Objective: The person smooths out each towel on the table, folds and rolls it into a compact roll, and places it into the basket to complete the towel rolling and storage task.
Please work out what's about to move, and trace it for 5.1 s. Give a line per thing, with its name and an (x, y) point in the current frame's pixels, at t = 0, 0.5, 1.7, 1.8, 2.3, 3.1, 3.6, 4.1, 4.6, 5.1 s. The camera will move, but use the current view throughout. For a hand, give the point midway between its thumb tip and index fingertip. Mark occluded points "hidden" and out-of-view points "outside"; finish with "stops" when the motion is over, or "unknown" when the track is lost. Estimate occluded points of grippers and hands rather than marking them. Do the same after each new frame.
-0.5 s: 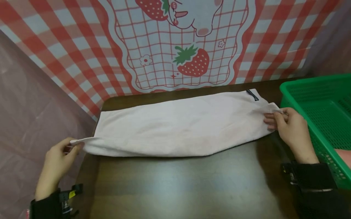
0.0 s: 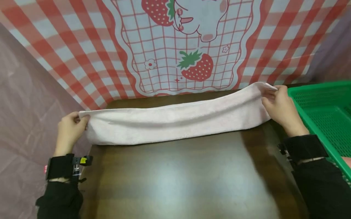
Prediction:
pale pink towel: (181, 120) (186, 119) (188, 120) (188, 120) (181, 120) (175, 121) (174, 121) (174, 122) (171, 126) (169, 126)
left hand: (92, 119) (123, 117) (147, 129) (160, 127) (262, 119) (246, 96) (242, 96) (245, 104) (251, 104) (236, 104)
right hand: (271, 92) (248, 103) (270, 119) (270, 120) (272, 120) (244, 126) (248, 119) (259, 123) (253, 126) (240, 125)

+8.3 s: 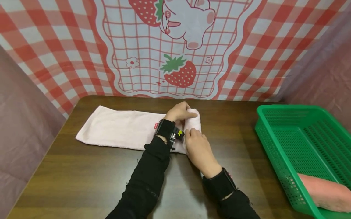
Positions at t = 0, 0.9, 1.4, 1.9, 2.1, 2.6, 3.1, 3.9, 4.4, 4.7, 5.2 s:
pale pink towel: (140, 130) (174, 146) (178, 144) (169, 145) (170, 144) (169, 145) (174, 153) (173, 157) (181, 159) (188, 155) (188, 157)
left hand: (197, 114) (194, 113) (205, 112) (196, 116) (193, 117) (194, 117) (189, 120) (182, 126) (178, 132) (179, 131) (179, 141)
right hand: (191, 137) (212, 137) (217, 134) (202, 135) (206, 136) (206, 138) (213, 132) (205, 141) (204, 136) (204, 137) (206, 145)

